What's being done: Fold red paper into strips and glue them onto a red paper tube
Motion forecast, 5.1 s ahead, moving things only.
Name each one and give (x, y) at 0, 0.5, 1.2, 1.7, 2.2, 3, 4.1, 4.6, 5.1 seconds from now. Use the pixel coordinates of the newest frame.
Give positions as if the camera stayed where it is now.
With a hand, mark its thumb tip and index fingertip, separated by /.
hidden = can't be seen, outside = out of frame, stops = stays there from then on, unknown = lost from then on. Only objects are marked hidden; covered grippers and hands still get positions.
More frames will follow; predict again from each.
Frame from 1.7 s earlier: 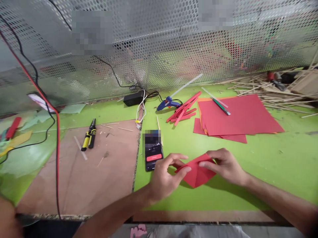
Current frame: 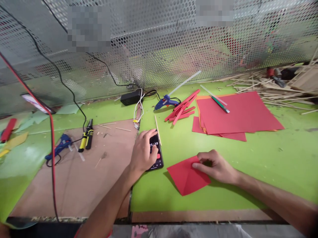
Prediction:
folded red paper piece: (188, 175) (189, 175) (189, 175) (188, 172) (188, 178) (192, 177) (192, 147) (191, 145) (190, 140)
left hand: (155, 143)/(157, 130) (159, 147)/(158, 128) (152, 144)/(152, 126) (150, 149)/(151, 135) (147, 149)/(148, 139) (187, 163)/(186, 153) (187, 144)/(184, 139) (182, 138)/(178, 140) (178, 134)/(176, 133)
right hand: (192, 164)/(204, 170) (192, 164)/(203, 170) (193, 164)/(203, 170) (192, 162)/(203, 169) (193, 167)/(203, 173) (196, 158)/(196, 164) (201, 142)/(203, 146) (201, 143)/(204, 148) (200, 145)/(202, 150)

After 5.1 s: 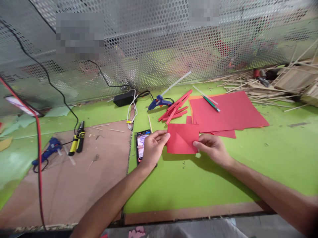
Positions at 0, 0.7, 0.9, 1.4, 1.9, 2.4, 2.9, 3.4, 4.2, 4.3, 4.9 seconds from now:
folded red paper piece: (183, 139) (182, 168) (182, 170) (185, 162) (189, 152) (185, 158) (189, 162) (177, 148) (181, 147) (181, 146) (187, 145)
left hand: (171, 134)/(169, 133) (180, 152)/(184, 148) (181, 153)/(185, 142) (174, 148)/(178, 139) (161, 139)/(168, 131) (179, 150)/(184, 138) (182, 155)/(192, 147) (170, 135)/(168, 133) (170, 133)/(169, 131) (168, 130)/(166, 128) (179, 142)/(174, 130)
right hand: (192, 144)/(195, 148) (187, 150)/(185, 152) (186, 152)/(185, 155) (192, 145)/(192, 149) (197, 137)/(199, 140) (194, 149)/(187, 145) (191, 150)/(186, 151) (190, 149)/(190, 150) (195, 152)/(198, 154) (195, 154)/(193, 154) (196, 137)/(192, 127)

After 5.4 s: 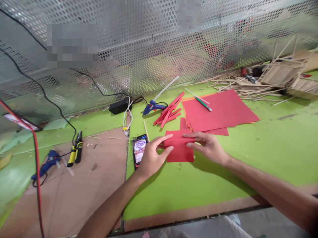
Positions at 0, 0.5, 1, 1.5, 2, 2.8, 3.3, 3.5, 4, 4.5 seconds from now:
folded red paper piece: (179, 146) (177, 152) (178, 148) (183, 172) (177, 157) (176, 154) (178, 153) (177, 155) (177, 144) (182, 167)
left hand: (173, 147)/(173, 135) (170, 145)/(172, 136) (172, 149)/(172, 144) (179, 165)/(186, 163) (167, 150)/(172, 143) (171, 150)/(173, 139) (179, 167)/(187, 159) (181, 169)/(190, 163) (170, 151)/(175, 143) (177, 157)/(185, 148)
right hand: (186, 145)/(182, 137) (188, 145)/(184, 140) (189, 147)/(186, 145) (188, 164)/(184, 166) (185, 152)/(187, 158) (187, 149)/(189, 154) (187, 161)/(183, 162) (185, 161)/(181, 160) (195, 130)/(192, 131) (184, 158)/(181, 160)

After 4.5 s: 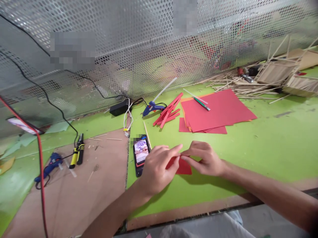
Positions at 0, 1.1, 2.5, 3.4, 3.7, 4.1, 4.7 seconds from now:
folded red paper piece: (182, 165) (181, 150) stops
left hand: (177, 156)/(184, 146) (172, 145)/(170, 131) (161, 142)/(158, 123) (179, 156)/(179, 145) stops
right hand: (183, 157)/(181, 159) (191, 137)/(189, 139) (192, 139)/(190, 134) (188, 145)/(181, 143) (186, 147)/(178, 141) stops

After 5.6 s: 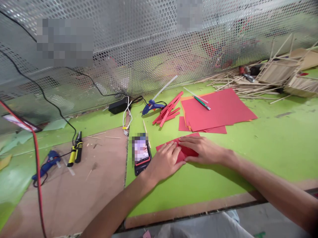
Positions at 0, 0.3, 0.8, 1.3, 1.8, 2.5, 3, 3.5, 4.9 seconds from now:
folded red paper piece: (181, 150) (181, 150) (177, 146) (179, 156) (179, 149) (184, 159) (185, 173) (185, 157) (178, 152)
left hand: (186, 162)/(181, 148) (187, 166)/(182, 147) (181, 159)/(183, 158) (173, 155)/(179, 157) (170, 147)/(178, 142) (179, 151)/(181, 150) (177, 156)/(186, 148) (162, 142)/(169, 136) (167, 146)/(170, 140)
right hand: (185, 159)/(178, 144) (188, 161)/(180, 144) (185, 158)/(183, 152) (189, 143)/(178, 129) (189, 143)/(185, 140) (186, 147)/(192, 153) (185, 154)/(194, 161) (192, 138)/(200, 148) (198, 141)/(204, 146)

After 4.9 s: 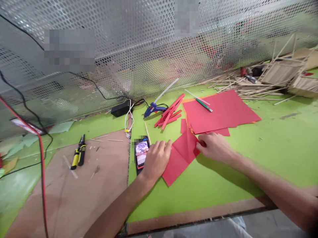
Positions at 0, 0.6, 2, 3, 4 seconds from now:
folded red paper piece: (181, 155) (183, 155) (181, 149) (169, 150) (170, 152)
torn red paper half: hidden hidden hidden (194, 145) (200, 142)
left hand: (169, 149)/(172, 143) (186, 162)/(182, 148) (174, 158)/(180, 148) (172, 156)/(178, 148) (171, 151)/(170, 140)
right hand: (201, 144)/(207, 148) (189, 153)/(182, 146) (189, 153)/(181, 145) (189, 151)/(182, 142) (187, 151)/(188, 141)

